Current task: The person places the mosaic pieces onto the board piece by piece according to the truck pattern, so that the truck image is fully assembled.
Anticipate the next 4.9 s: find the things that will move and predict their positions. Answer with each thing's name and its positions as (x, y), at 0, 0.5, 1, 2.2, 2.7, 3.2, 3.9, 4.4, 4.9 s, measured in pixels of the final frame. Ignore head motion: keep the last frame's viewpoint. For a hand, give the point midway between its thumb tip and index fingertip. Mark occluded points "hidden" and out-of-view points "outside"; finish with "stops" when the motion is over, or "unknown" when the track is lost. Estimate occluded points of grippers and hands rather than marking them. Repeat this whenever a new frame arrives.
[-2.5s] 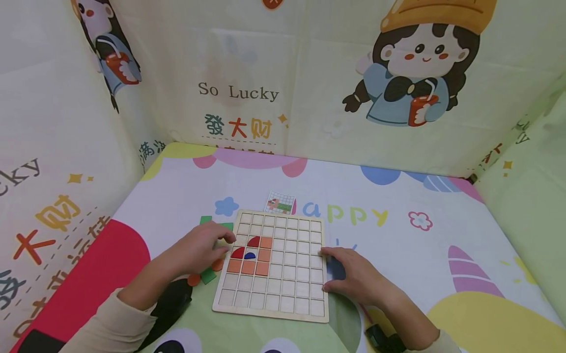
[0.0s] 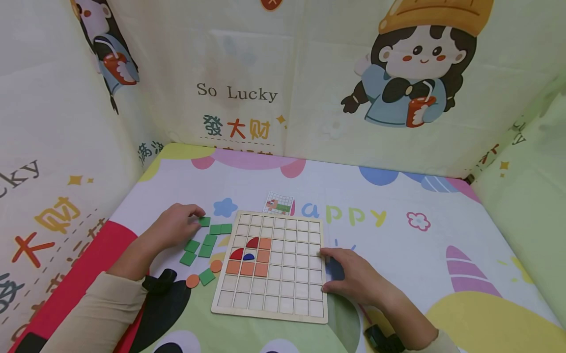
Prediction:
green square mosaic tile: (204, 222) (204, 222) (216, 224) (254, 253) (263, 262) (267, 265) (273, 270) stops
left hand: (199, 223) (200, 225) (212, 228) (252, 256) (260, 264) (264, 268) (269, 273) (271, 274) (273, 276)

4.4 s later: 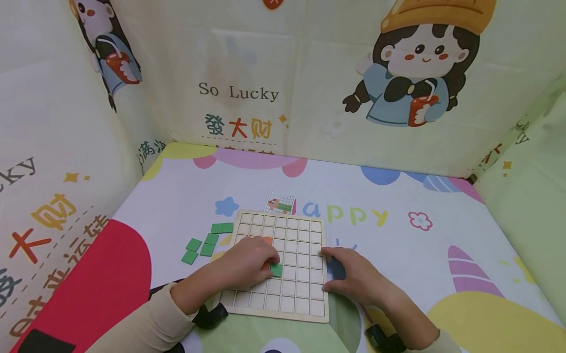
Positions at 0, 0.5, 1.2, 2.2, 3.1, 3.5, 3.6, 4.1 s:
left hand: (272, 273) (274, 274) (255, 254) (221, 230) (226, 228) stops

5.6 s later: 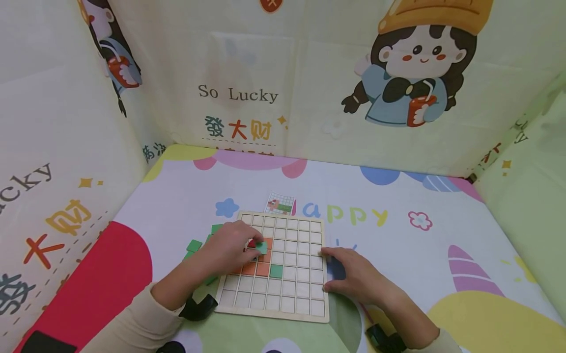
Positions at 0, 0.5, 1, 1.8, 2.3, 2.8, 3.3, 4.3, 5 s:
green square mosaic tile: (261, 248) (280, 264) (288, 272) stops
left hand: (261, 253) (280, 268) (289, 277) (291, 279) (291, 277) (289, 279) (288, 278) (289, 276) (278, 255)

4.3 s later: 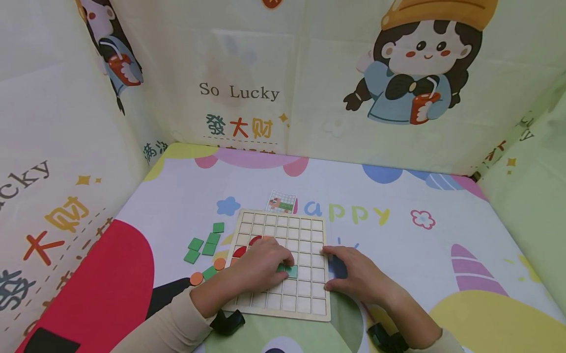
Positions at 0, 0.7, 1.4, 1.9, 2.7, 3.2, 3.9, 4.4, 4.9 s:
left hand: (290, 275) (279, 254) (235, 230) (220, 225) stops

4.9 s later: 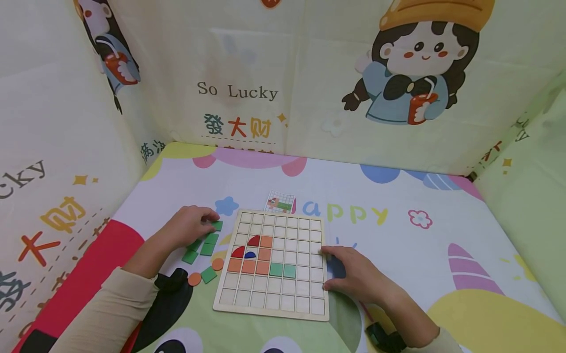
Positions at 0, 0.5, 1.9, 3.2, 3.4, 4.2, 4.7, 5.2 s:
green square mosaic tile: (217, 226) (217, 225) (270, 248) (301, 271) stops
left hand: (214, 227) (215, 224) (270, 250) (304, 275) stops

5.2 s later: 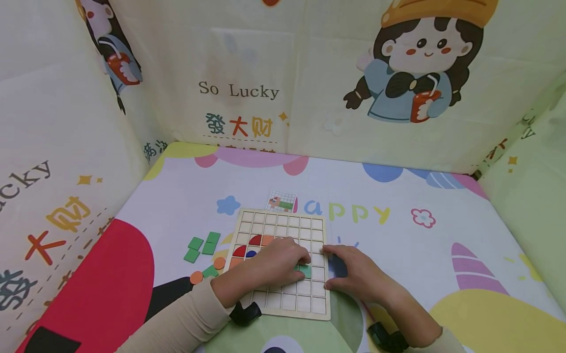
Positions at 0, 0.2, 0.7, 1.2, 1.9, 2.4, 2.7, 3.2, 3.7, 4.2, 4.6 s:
left hand: (307, 274) (306, 274) (306, 273) (279, 252) (242, 237) (222, 233) (212, 235) stops

